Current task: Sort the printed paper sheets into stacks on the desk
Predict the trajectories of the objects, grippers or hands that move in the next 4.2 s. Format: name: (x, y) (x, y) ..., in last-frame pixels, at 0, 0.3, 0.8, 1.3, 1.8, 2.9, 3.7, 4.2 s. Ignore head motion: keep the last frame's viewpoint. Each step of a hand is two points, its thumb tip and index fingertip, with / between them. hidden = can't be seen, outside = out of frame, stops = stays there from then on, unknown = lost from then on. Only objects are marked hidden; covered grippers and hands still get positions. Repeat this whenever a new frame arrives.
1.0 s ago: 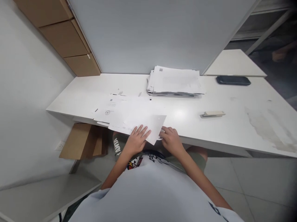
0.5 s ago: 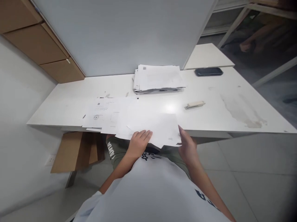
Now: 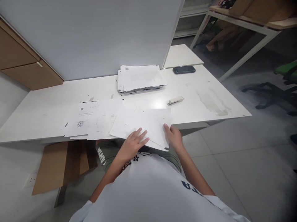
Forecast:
white paper sheets with blank backs: (142, 126) (141, 117) (147, 112) (147, 110) (137, 121) (151, 110) (151, 109) (153, 106)
left hand: (138, 143)/(150, 139) (125, 133)/(125, 122) (118, 115)/(118, 112) (115, 116)/(116, 115) (146, 139)/(151, 130) (148, 123)/(158, 114) (151, 121)/(160, 115) (159, 120)/(162, 114)
right hand: (162, 126)/(162, 128) (164, 119)/(164, 119) (167, 112)/(173, 105) (166, 115)/(170, 110) (156, 120)/(156, 115) (176, 109)/(172, 102) (176, 108)/(171, 100) (176, 108)/(168, 102)

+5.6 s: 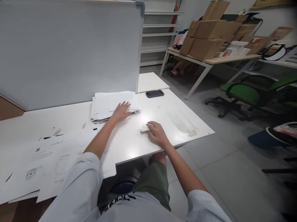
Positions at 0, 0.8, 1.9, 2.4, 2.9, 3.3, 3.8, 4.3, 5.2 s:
printed form sheets with letterhead: (72, 163) (72, 163) (72, 163) (87, 158) (110, 153) (116, 152) (122, 160) (118, 155) (119, 153)
left hand: (130, 112)/(129, 105) (103, 158)/(103, 146) (106, 151)/(104, 139) (103, 166)/(112, 154) (122, 169)/(133, 162) (89, 178)/(91, 161) (83, 189)/(96, 169) (88, 189)/(96, 166) (139, 169)/(142, 153)
right hand: (149, 131)/(145, 126) (154, 99)/(153, 94) (148, 117)/(144, 113) (146, 134)/(141, 129) (134, 155)/(130, 152) (141, 154)/(138, 149) (140, 159)/(141, 152) (139, 145)/(138, 144) (147, 142)/(146, 138)

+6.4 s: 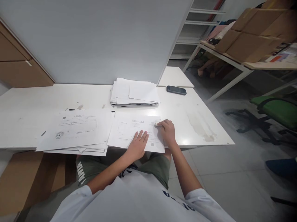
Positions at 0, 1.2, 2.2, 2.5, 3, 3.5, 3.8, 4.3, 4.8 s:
cream stapler: (159, 125) (158, 125) (158, 122) (157, 122) (165, 125) stops
printed form sheets with letterhead: (136, 132) (122, 109) (137, 91) stops
printed sheet with round stamp: (77, 128) (77, 128) (77, 128) (79, 130) (108, 140) (125, 139) (134, 140) (133, 134) (133, 133)
printed sheet with round stamp: hidden hidden hidden hidden (75, 133) (82, 133) (76, 134) (79, 133) (96, 120)
left hand: (144, 149)/(148, 135) (113, 112)/(111, 112) (124, 113)/(128, 102) (98, 145)/(90, 132) (117, 165)/(126, 154) (81, 152)/(80, 139) (67, 155)/(68, 143) (72, 151)/(78, 144) (102, 145)/(105, 144)
right hand: (163, 127)/(158, 126) (161, 126)/(157, 124) (159, 122)/(156, 120) (161, 123)/(158, 120) (129, 156)/(127, 157) (148, 152)/(148, 146) (159, 149)/(158, 145) (158, 139)/(159, 132) (155, 139)/(153, 133)

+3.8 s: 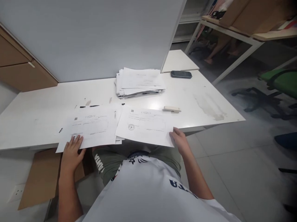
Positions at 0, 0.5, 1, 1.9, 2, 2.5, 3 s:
printed sheet with round stamp: (146, 126) (145, 121) (145, 120) (156, 116) (159, 116) (151, 121) (150, 115)
printed sheet with round stamp: (89, 128) (92, 126) (107, 111) hidden hidden hidden hidden
left hand: (84, 147)/(83, 137) (90, 143)/(92, 136) (116, 134)/(118, 134) (141, 134)/(146, 125) (138, 133)/(140, 122) (136, 143)/(144, 137) (141, 133)/(147, 125)
right hand: (170, 132)/(168, 129) (168, 124)/(167, 117) (165, 124)/(162, 119) (171, 122)/(171, 114) (174, 122)/(174, 114) (167, 125)/(169, 114) (175, 114)/(174, 107)

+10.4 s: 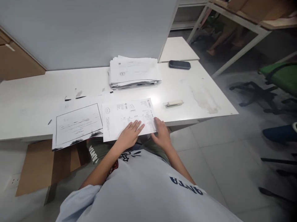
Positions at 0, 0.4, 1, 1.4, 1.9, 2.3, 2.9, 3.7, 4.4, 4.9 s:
cream stapler: (174, 104) (174, 104) (170, 103) (171, 102) (171, 107) (170, 107) (171, 103) (170, 108) stops
printed sheets with dense text and logos: (129, 119) (127, 117) (139, 111) (145, 110) (146, 113) (144, 111) (87, 9) (132, 74) stops
certificate sheet with black border: (78, 125) (78, 125) (78, 125) (78, 125) (78, 125) (78, 125) (78, 125) (78, 125) (99, 124) (130, 119)
left hand: (136, 135)/(144, 125) (137, 128)/(146, 120) (144, 124)/(157, 118) (149, 124)/(160, 118) (151, 127)/(161, 120) (147, 124)/(154, 118) (106, 49)/(106, 38) (94, 115)/(93, 108) (107, 137)/(113, 127) (93, 138)/(97, 132)
right hand: (152, 132)/(155, 118) (154, 132)/(156, 116) (171, 104)/(170, 99) (175, 107)/(170, 101) (174, 110)/(169, 104) (174, 109)/(169, 105) (169, 107)/(168, 100) (171, 109)/(170, 104) (136, 128)/(128, 125) (162, 132)/(156, 126)

